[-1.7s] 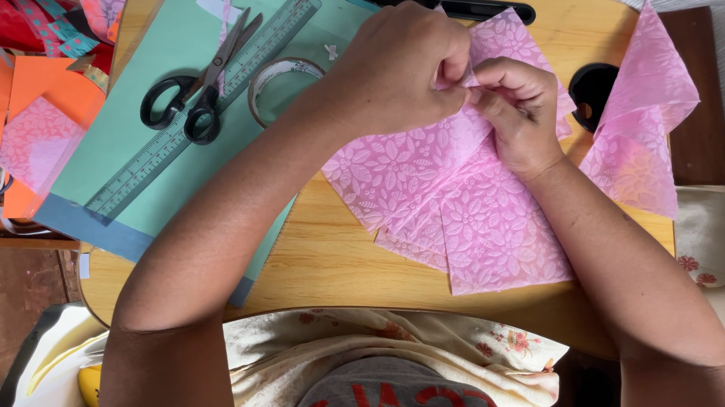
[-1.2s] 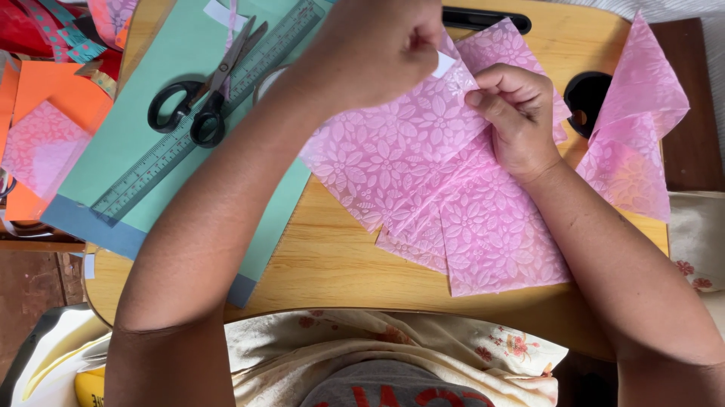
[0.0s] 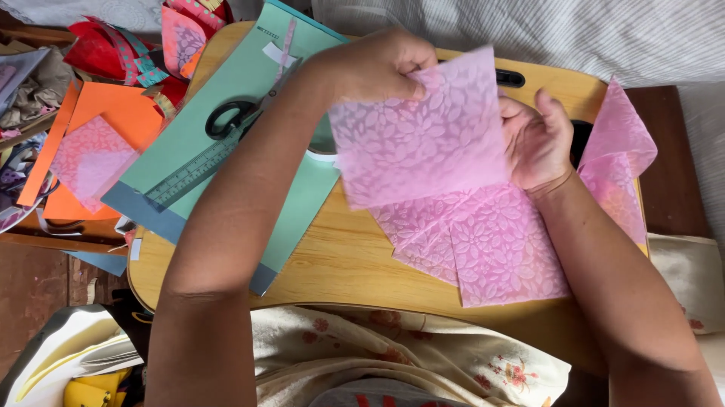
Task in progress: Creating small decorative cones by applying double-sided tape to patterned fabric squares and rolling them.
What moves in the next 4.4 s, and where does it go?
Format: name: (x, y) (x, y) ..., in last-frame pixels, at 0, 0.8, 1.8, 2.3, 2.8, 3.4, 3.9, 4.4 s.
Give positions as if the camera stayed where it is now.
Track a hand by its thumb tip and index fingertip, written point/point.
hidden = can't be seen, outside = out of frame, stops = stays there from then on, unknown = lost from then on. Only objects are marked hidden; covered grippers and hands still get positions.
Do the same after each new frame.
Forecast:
pink floral fabric square: (419, 130) (486, 85) (453, 123) (456, 127) (458, 134) (451, 136) stops
left hand: (416, 97)/(427, 92) outside/(399, 59) (417, 83)/(419, 80) (422, 121)/(423, 123) (407, 136)/(429, 141) (428, 136)/(426, 145) (426, 138)/(414, 156) (428, 139)/(438, 141)
right hand: (545, 93)/(479, 104) (570, 78)/(556, 55) (513, 106)/(512, 110) (517, 125)/(515, 97) (533, 109)/(514, 106) (513, 130)/(503, 114) (513, 136)/(506, 119) (512, 134)/(507, 119)

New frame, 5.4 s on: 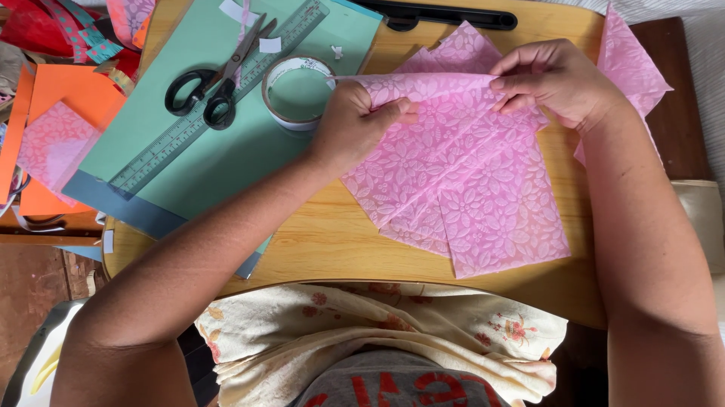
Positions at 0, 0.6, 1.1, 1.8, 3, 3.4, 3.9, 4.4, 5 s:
pink floral fabric square: (428, 93) (429, 93) (426, 93) (423, 99) (419, 111) (422, 114) (424, 118) (428, 121) (432, 122)
left hand: (404, 109)/(409, 120) (399, 102)/(411, 108) (389, 114)/(410, 107) (387, 124)/(361, 143) (387, 154)/(370, 167) (388, 156)/(379, 168) (386, 161)/(390, 164) (394, 156)/(408, 148) (400, 163)/(410, 160)
right hand: (500, 88)/(491, 74) (500, 89)/(491, 73) (510, 82)/(491, 73) (508, 75)/(492, 73) (501, 78)/(491, 71) (499, 79)/(490, 73) (499, 79)/(490, 73) (496, 78)/(489, 71) (438, 174)/(453, 110)

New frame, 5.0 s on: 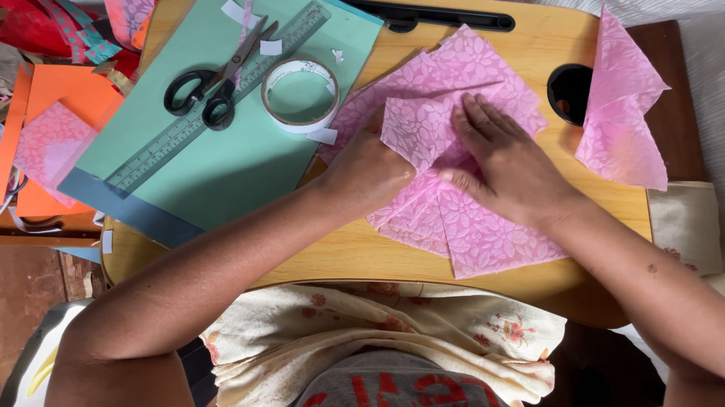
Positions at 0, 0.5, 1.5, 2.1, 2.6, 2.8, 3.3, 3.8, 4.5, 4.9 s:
pink floral fabric square: (436, 122) (432, 121) (509, 107) (505, 107) (497, 109) (497, 109) (430, 39) (463, 75) (446, 72) (430, 66)
left hand: (403, 164)/(413, 160) (405, 146)/(415, 146) (436, 118)/(446, 112) (442, 127)/(460, 119) (444, 130)/(464, 117) (439, 126)/(458, 116) (386, 21)/(389, 21) (431, 38)/outside (437, 46)/(442, 35) (422, 23)/(431, 15)
right hand: (442, 176)/(457, 110) (456, 179)/(438, 118) (459, 88)/(472, 72) (455, 93)/(468, 67) (460, 86)/(460, 66) (459, 87)/(461, 65) (478, 111)/(448, 99) (478, 86)/(432, 96) (486, 83)/(443, 67) (457, 131)/(432, 91)

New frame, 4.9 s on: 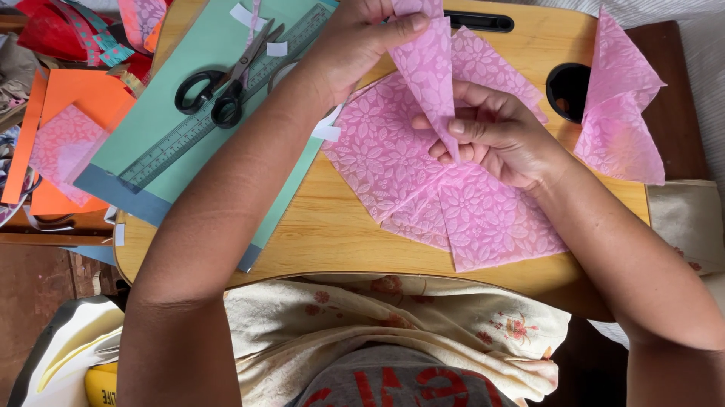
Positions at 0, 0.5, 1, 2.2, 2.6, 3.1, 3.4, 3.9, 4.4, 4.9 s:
pink floral fabric square: (428, 68) (438, 87) (436, 100) (390, 105) stops
white double-sided tape roll: (304, 93) (304, 93) (304, 93) (391, 131) (384, 148) (387, 71) (394, 85) (392, 118) stops
left hand: (421, 28)/(429, 21) (429, 67)/(441, 50) (371, 15)/(361, 25) (361, 77)/(337, 7) (358, 99)/(352, 105) (373, 127)/(363, 118) (382, 134)/(370, 134) (393, 139)/(385, 142) (210, 104)/(216, 92) (197, 101)/(216, 59)
right hand: (455, 129)/(431, 92) (460, 112)/(463, 54) (467, 97)/(491, 44) (419, 110)/(411, 44) (385, 110)/(378, 86) (459, 54)/(434, 53) (386, 115)/(398, 60) (392, 128)/(393, 78) (388, 135)/(383, 81) (400, 131)/(390, 76)

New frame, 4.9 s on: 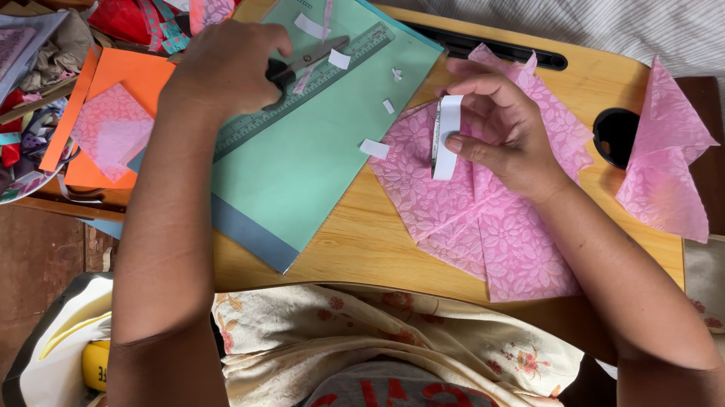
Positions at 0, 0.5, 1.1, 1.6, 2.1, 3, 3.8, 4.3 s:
white double-sided tape roll: (445, 137) (445, 136) (444, 139) (443, 142) (441, 142) (405, 146) stops
black-handled scissors: (292, 68) (324, 82) (380, 106) (381, 106) (379, 107) (323, 81) (316, 84) (316, 84)
small white piece of tape: hidden hidden hidden hidden (443, 101) (438, 81) (462, 100) (465, 67)
left hand: (255, 93)/(279, 56) (288, 116)/(319, 75) (330, 132)/(379, 83) (330, 130)/(381, 85) (326, 123)/(376, 89) (283, 105)/(296, 84) (446, 92)/(441, 98) (451, 88)/(451, 68)
right hand: (451, 148)/(454, 94) (451, 149)/(456, 92) (448, 152)/(450, 97) (448, 152)/(448, 99) (444, 156)/(444, 107) (445, 146)/(441, 77) (484, 177)/(463, 93) (512, 133)/(473, 100)

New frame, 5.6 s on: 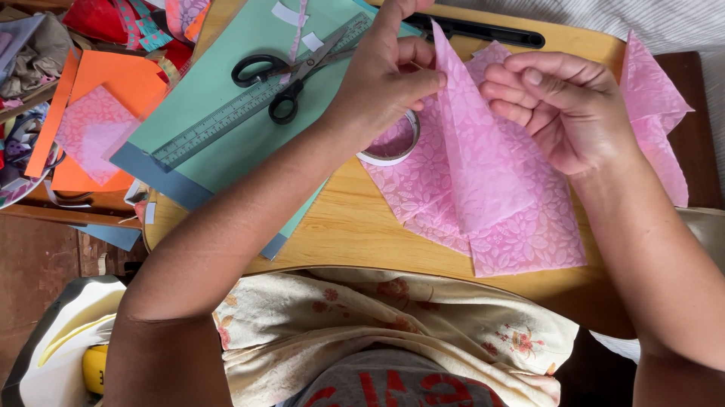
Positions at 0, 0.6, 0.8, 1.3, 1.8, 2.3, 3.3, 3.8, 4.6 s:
pink floral fabric square: (476, 153) (472, 157) (464, 166) (473, 184) (481, 183) (486, 180) (527, 173) (479, 133) (471, 132)
left hand: (439, 84)/(434, 5) (457, 81)/outside (460, 83)/outside (460, 98)/(459, 7) (458, 93)/(458, 10) (460, 78)/(451, 2) (466, 66)/(454, 49) (426, 113)/(442, 49) (440, 84)/(429, 91)
right hand: (531, 73)/(516, 61) (470, 137)/(470, 54) (463, 156)/(473, 49) (510, 94)/(473, 53) (482, 117)/(471, 64) (457, 154)/(480, 63) (502, 136)/(491, 74) (469, 143)/(472, 123) (474, 135)/(471, 136)

